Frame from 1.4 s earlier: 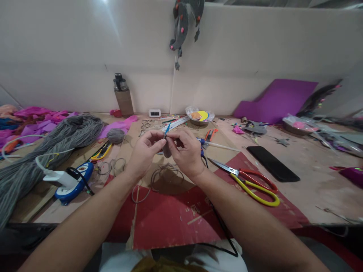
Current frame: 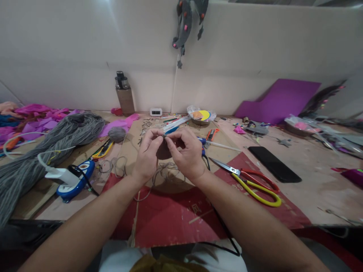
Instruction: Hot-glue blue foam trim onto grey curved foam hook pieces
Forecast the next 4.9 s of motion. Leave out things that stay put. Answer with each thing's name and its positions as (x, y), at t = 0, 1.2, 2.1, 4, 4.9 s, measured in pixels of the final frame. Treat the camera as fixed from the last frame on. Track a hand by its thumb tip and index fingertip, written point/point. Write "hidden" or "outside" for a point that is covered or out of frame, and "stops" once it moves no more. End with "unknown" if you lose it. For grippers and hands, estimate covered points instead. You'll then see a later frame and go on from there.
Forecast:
grey yarn-wrapped crescent with blue tip: (164, 147) (161, 145) (166, 148) (144, 128) (157, 136)
blue hot glue gun: (202, 146) (202, 146) (202, 146) hidden (188, 133)
loose grey yarn strand: (162, 178) (163, 178) (162, 177) (164, 191) (164, 191)
left hand: (162, 137)/(162, 136) (160, 130)/(158, 134) (164, 133)/(162, 137) (139, 120)/(140, 123) (156, 128)/(154, 130)
right hand: (168, 139)/(168, 142) (170, 133)/(174, 138) (173, 131)/(178, 139) unknown

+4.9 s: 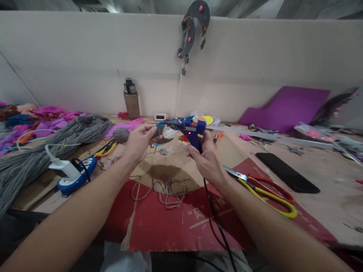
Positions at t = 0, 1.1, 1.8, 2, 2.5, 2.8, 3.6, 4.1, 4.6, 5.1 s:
right hand: (188, 143)/(191, 132) (186, 147)/(186, 135) (186, 147)/(186, 138) (186, 147)/(186, 137) (186, 147)/(186, 137) (187, 146)/(187, 136) (189, 146)/(190, 134) (190, 144)/(192, 133) (191, 144)/(193, 133) (192, 143)/(193, 142)

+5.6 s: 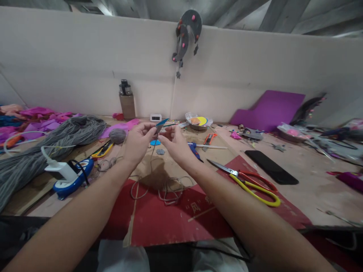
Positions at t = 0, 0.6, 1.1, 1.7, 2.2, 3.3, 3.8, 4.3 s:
grey yarn-wrapped crescent with blue tip: (159, 128) (162, 130) (162, 129) (162, 132) (161, 132) (164, 134) stops
left hand: (158, 128)/(158, 126) (160, 129)/(160, 128) (161, 129)/(159, 128) (161, 128)/(160, 129) (160, 127)/(158, 129) (162, 128)/(161, 130) (162, 128)/(162, 130) (160, 127)/(165, 128)
right hand: (161, 135)/(168, 131) (160, 132)/(163, 132) (164, 129)/(164, 135) (164, 129)/(166, 137) (165, 128)/(167, 136) (176, 125)/(177, 131) (173, 128)/(170, 128) (174, 126)/(174, 131)

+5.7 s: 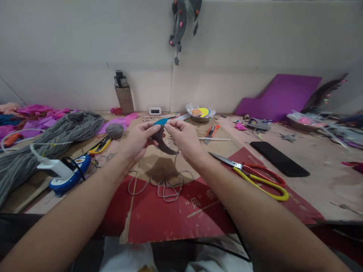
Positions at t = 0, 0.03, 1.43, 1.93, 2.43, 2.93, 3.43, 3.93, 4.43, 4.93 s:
grey yarn-wrapped crescent with blue tip: (160, 138) (160, 138) (164, 128) (162, 123) (144, 114) (129, 104) (162, 116) (170, 121) (179, 132) (179, 133)
loose grey yarn strand: (166, 187) (166, 187) (164, 186) (165, 185) (161, 176) (161, 171) (158, 174) stops
left hand: (161, 126)/(162, 128) (161, 126)/(162, 127) (160, 135)/(165, 132) (155, 124)/(157, 130) (130, 117)/(134, 121) (115, 117)/(119, 116) (146, 117)/(150, 123) (158, 124)/(157, 131) (164, 129)/(162, 138) (164, 130)/(162, 135)
right hand: (164, 124)/(164, 128) (164, 124)/(164, 127) (163, 131)/(162, 133) (162, 133)/(161, 132) (172, 120)/(176, 127) (208, 88)/(204, 107) (170, 123)/(173, 119) (171, 126)/(172, 124) (171, 126)/(166, 118) (172, 127)/(168, 123)

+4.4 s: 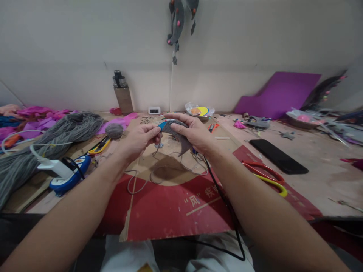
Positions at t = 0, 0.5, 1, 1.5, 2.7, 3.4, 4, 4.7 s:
grey yarn-wrapped crescent with blue tip: (177, 131) (178, 132) (176, 130) (155, 115) (156, 124) (156, 124) (160, 125) (162, 125)
blue hot glue gun: (194, 139) (194, 139) (194, 139) (194, 139) (170, 126) (171, 127) (173, 126) (176, 124)
left hand: (162, 128)/(161, 137) (162, 129)/(160, 134) (161, 132)/(158, 136) (143, 122)/(143, 126) (147, 126)/(147, 128) (149, 125)/(148, 128) (152, 125)/(150, 130) (153, 127)/(152, 130)
right hand: (170, 125)/(164, 118) (170, 126)/(166, 122) (175, 117)/(171, 117) (188, 134)/(195, 140) (170, 140)/(168, 135) (171, 139)/(168, 129) (171, 138)/(169, 128) (173, 135)/(172, 127)

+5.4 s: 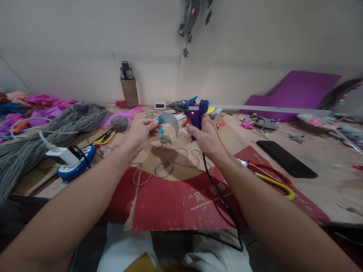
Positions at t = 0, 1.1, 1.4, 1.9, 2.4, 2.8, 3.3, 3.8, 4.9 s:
grey yarn-wrapped crescent with blue tip: (170, 119) (162, 117) (167, 121) (178, 127) (181, 129) (182, 129) (178, 130) (175, 134) (172, 132)
blue hot glue gun: (194, 111) (202, 137) (202, 137) (202, 137) (202, 137) (202, 137) (202, 137) (202, 137) hidden
left hand: (159, 122)/(159, 124) (155, 119)/(155, 122) (162, 125)/(162, 129) (172, 129)/(170, 133) (173, 129)/(171, 135) (171, 125)/(170, 126) stops
right hand: (187, 124)/(186, 117) (160, 134)/(162, 132) (168, 124)/(165, 127) (176, 119)/(176, 122) (179, 118)/(179, 121) (180, 117)/(180, 119) (177, 119)/(177, 121) (174, 121)/(175, 125) (174, 123)/(172, 125)

